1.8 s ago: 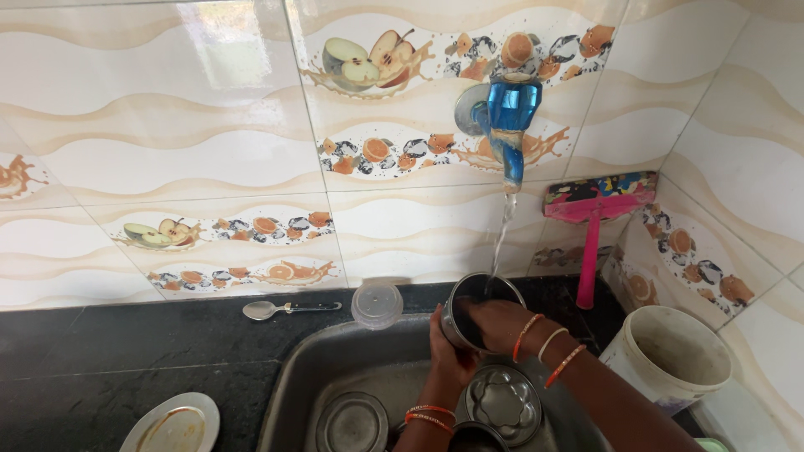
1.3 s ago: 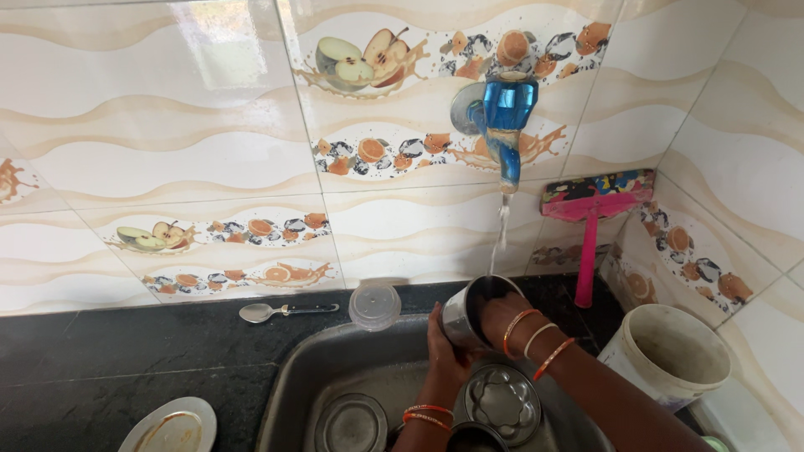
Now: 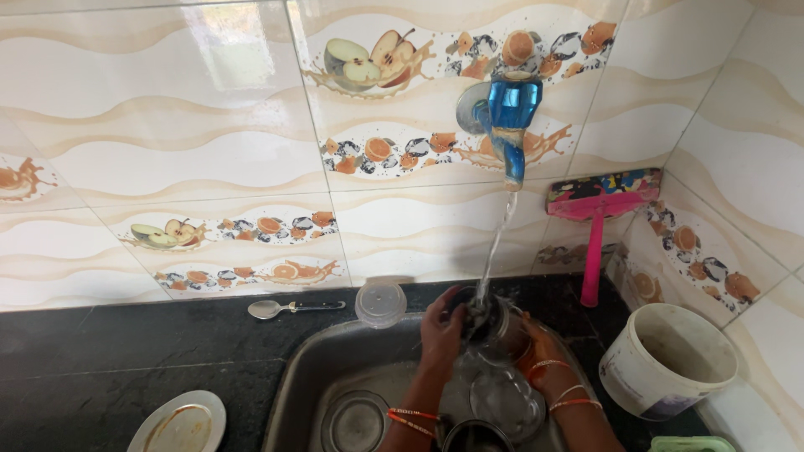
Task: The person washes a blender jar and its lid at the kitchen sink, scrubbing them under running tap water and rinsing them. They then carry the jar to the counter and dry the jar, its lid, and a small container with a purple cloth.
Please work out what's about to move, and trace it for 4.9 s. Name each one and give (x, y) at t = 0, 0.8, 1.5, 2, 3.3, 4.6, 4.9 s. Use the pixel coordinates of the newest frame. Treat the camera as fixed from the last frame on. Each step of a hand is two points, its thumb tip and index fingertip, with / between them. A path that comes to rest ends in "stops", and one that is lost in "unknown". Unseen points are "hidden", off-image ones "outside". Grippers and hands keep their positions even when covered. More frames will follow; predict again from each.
steel blender jar: (492, 326) (482, 318) (494, 337) (497, 337) (276, 332) (239, 339) (239, 339)
blue tap handle: (514, 102) (514, 102) (514, 102) (526, 94) (526, 91) (527, 115) (527, 115)
left hand: (464, 310)/(459, 290) (475, 312)/(441, 290) (450, 340)/(489, 343) (453, 330)/(475, 329) (297, 323)/(254, 286) (341, 306)/(359, 294) (362, 306)/(376, 296)
right hand: (526, 313)/(507, 318) (517, 304)/(506, 307) (542, 151)/(538, 125) (499, 122)/(519, 55) (495, 83)/(516, 73) (439, 296)/(432, 285) (390, 310)/(387, 298)

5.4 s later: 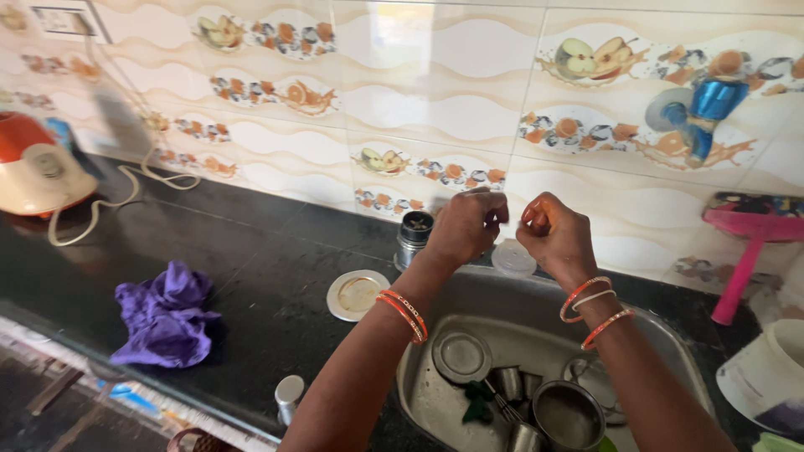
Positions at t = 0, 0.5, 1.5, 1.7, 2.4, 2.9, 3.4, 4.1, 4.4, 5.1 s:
steel blender jar: (415, 242) (415, 242) (415, 242) (415, 242) (422, 251) (409, 238) (405, 228) (471, 221) (479, 215) (407, 203)
clear plastic lid: (514, 259) (514, 259) (514, 259) (514, 259) (514, 259) (514, 259) (514, 259) (545, 254) (544, 257) (461, 223)
left hand: (495, 223)/(501, 222) (431, 263)/(445, 214) (299, 276)/(298, 226) (309, 281)/(314, 241) (323, 294)/(331, 268) (372, 255)/(383, 230) (412, 219)/(409, 213) (443, 208)/(450, 218) (447, 206)/(455, 216) (380, 195)/(387, 204)
right hand: (518, 228)/(525, 221) (469, 259)/(454, 221) (360, 249)/(361, 233) (386, 248)/(389, 237) (430, 249)/(434, 235) (421, 235)/(423, 229) (424, 222)/(425, 203) (529, 264)/(565, 246) (530, 273)/(561, 249) (455, 236)/(486, 210)

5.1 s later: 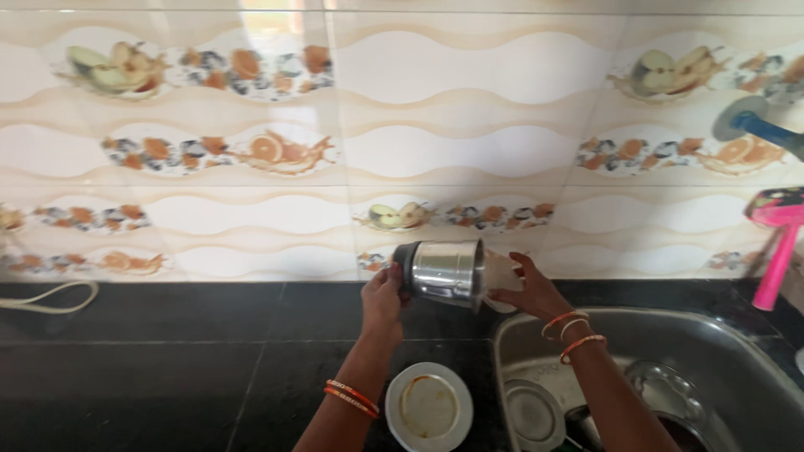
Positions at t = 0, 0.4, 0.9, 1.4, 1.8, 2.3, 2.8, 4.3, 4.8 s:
steel blender jar: (440, 274) (314, 301) (249, 330) (254, 326) (246, 329) (227, 333) (214, 337) (207, 333) (207, 333)
clear plastic lid: (501, 282) (373, 307) (289, 330) (289, 338) (278, 326) stops
black-handled spoon: (498, 299) (498, 299) (498, 299) (498, 299) (498, 299) (501, 302) (458, 303) (295, 342) (295, 342)
left hand: (395, 265)/(404, 274) (266, 323)/(282, 320) (230, 374)/(232, 366) (234, 373)/(235, 361) (216, 369)/(226, 369) (215, 377)/(215, 372) (214, 381)/(210, 365) (165, 450)/(164, 415) (164, 417)/(183, 401)
right hand: (493, 297)/(513, 256) (373, 324)/(387, 276) (290, 359)/(310, 300) (294, 371)/(320, 312) (380, 315)/(389, 303) (451, 305)/(460, 295) (418, 305)/(421, 304) outside/(204, 425) (169, 429)/(194, 409)

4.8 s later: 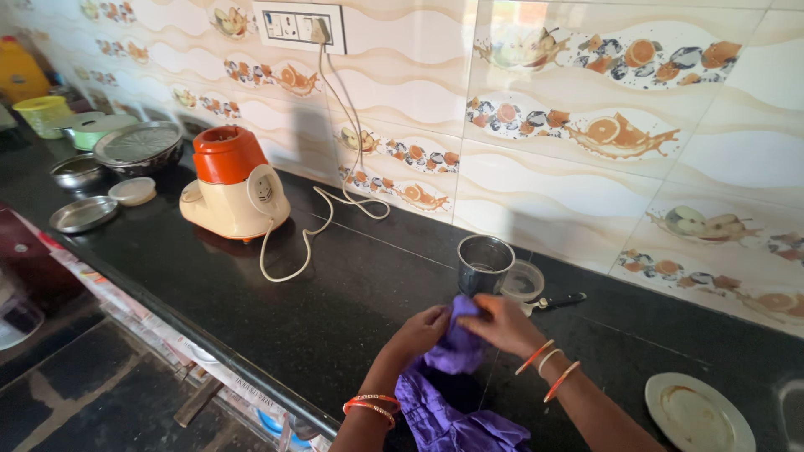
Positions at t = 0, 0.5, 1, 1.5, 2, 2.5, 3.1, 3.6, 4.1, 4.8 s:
steel blender jar: (482, 265) (482, 265) (482, 265) (486, 262) (461, 276) (457, 279) (456, 279) (457, 280) stops
purple cloth: (446, 383) (476, 365) (504, 353) (511, 346) (493, 329) (469, 333) (460, 335) (452, 327) (457, 335) (453, 336)
left hand: (452, 314)/(454, 309) (472, 304)/(464, 286) (476, 289)/(482, 263) (483, 279)/(491, 278) (464, 270)/(460, 275) (448, 289)/(456, 279) (448, 298)/(452, 293) (444, 302)/(449, 295) (439, 302)/(448, 288) (438, 269)/(451, 275)
right hand: (461, 324)/(472, 317) (494, 302)/(499, 288) (544, 285)/(542, 292) (536, 300)/(543, 300) (525, 281)/(535, 280) (460, 285)/(467, 264) (451, 279)/(454, 256) (456, 258)/(459, 252) (446, 322)/(445, 271) (443, 324)/(443, 272)

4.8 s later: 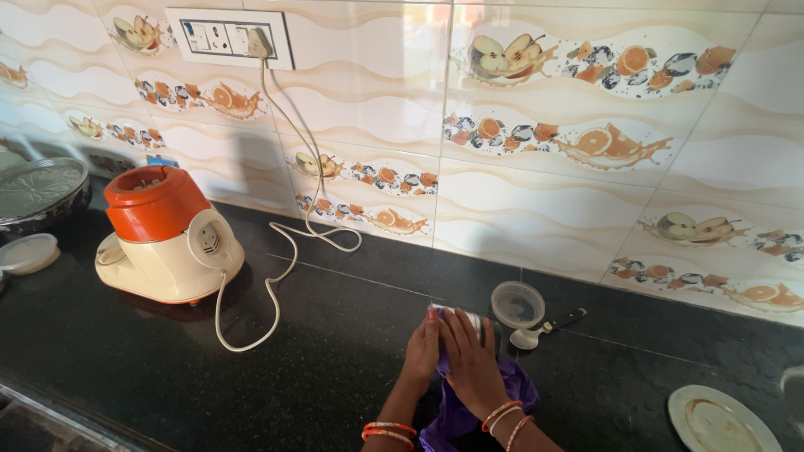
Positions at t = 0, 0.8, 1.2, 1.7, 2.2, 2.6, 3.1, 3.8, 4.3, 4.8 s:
steel blender jar: (457, 329) (460, 331) (458, 340) (452, 336) (453, 336) (455, 337) (453, 343) (451, 343) (428, 332) (449, 353)
purple cloth: (466, 399) (464, 404) (481, 392) (463, 408) (464, 405) (474, 396) (468, 418) (464, 430) (469, 396) (487, 408)
left hand: (432, 312)/(445, 314) (432, 317)/(451, 324) (442, 343)/(457, 352) (423, 326)/(442, 331) (426, 324)/(449, 325) (429, 335)/(453, 338) (422, 333)/(441, 333) (391, 340)/(430, 340) (376, 355)/(411, 333) (406, 356)/(434, 337)
right hand: (445, 375)/(440, 319) (453, 369)/(446, 319) (464, 374)/(449, 306) (445, 373)/(442, 321) (443, 374)/(441, 310) (454, 380)/(441, 311) (445, 374)/(436, 328) (456, 392)/(427, 362) (477, 344)/(478, 320) (476, 317)/(455, 322)

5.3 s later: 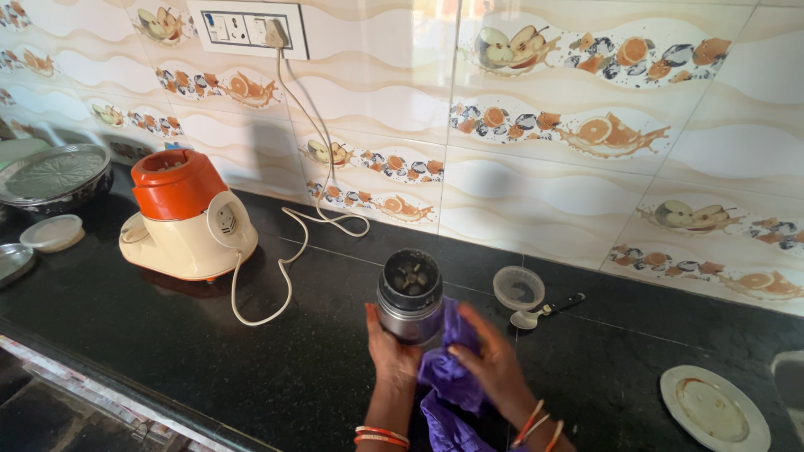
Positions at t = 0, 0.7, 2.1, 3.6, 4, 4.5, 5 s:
steel blender jar: (411, 296) (404, 294) (446, 309) (410, 312) (415, 314) (433, 316) (447, 310)
purple cloth: (452, 374) (467, 366) (472, 349) (460, 355) (469, 353) (465, 385) (460, 389)
left hand: (367, 309)/(391, 292) (357, 295)/(375, 289) (407, 317)/(418, 307) (412, 342)/(424, 328) (404, 334)/(417, 331) (419, 345)/(428, 345) (425, 320)/(389, 283)
right hand: (454, 347)/(465, 306) (482, 336)/(492, 340) (504, 278)/(473, 257) (476, 343)/(489, 330) (492, 313)/(496, 317) (437, 357)/(443, 345) (453, 345)/(455, 328)

